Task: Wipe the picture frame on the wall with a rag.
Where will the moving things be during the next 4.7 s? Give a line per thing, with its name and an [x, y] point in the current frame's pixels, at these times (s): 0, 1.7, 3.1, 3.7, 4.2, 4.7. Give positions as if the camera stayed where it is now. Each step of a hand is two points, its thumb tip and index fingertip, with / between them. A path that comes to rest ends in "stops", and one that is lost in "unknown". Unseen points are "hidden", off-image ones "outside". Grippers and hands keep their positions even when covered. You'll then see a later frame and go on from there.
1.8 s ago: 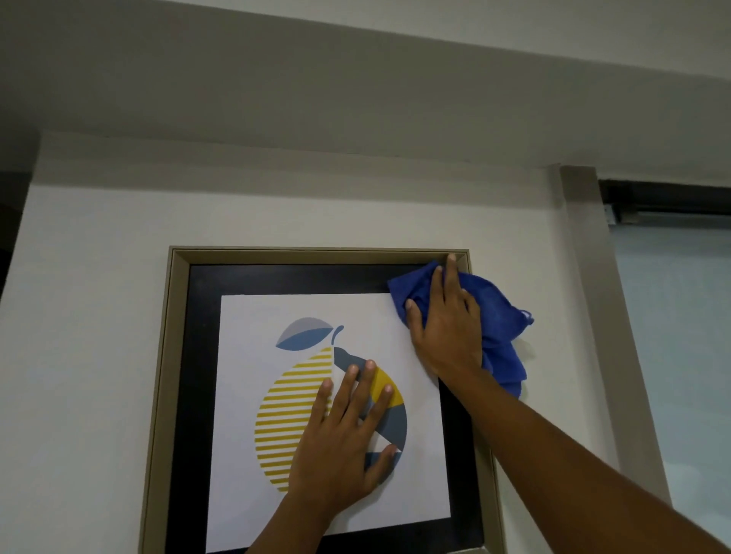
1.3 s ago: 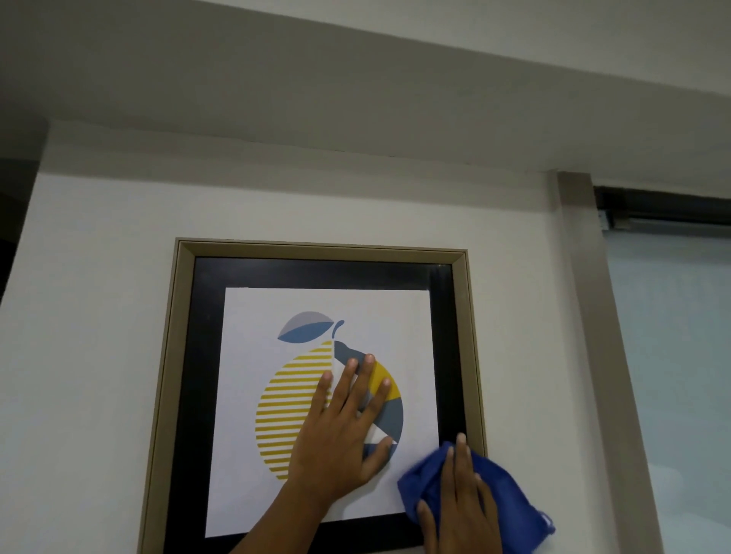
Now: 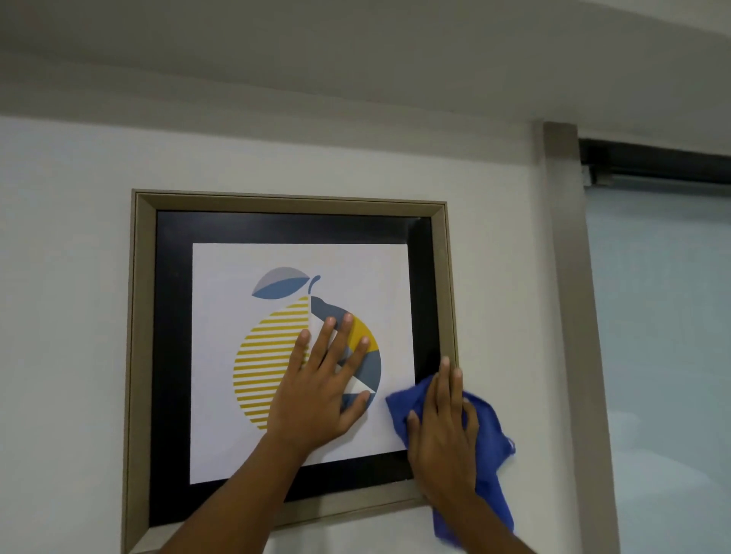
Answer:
blue rag: [457, 445] [461, 453] [449, 316] [452, 425] outside outside
left hand: [368, 390]/[358, 335] [360, 385]/[358, 335] [367, 390]/[359, 342] [362, 388]/[358, 338] [417, 479]/[409, 417] outside
right hand: [409, 398]/[442, 356] [404, 412]/[408, 374] [395, 269]/[397, 252] [410, 379]/[423, 369] [456, 509]/[443, 489] outside

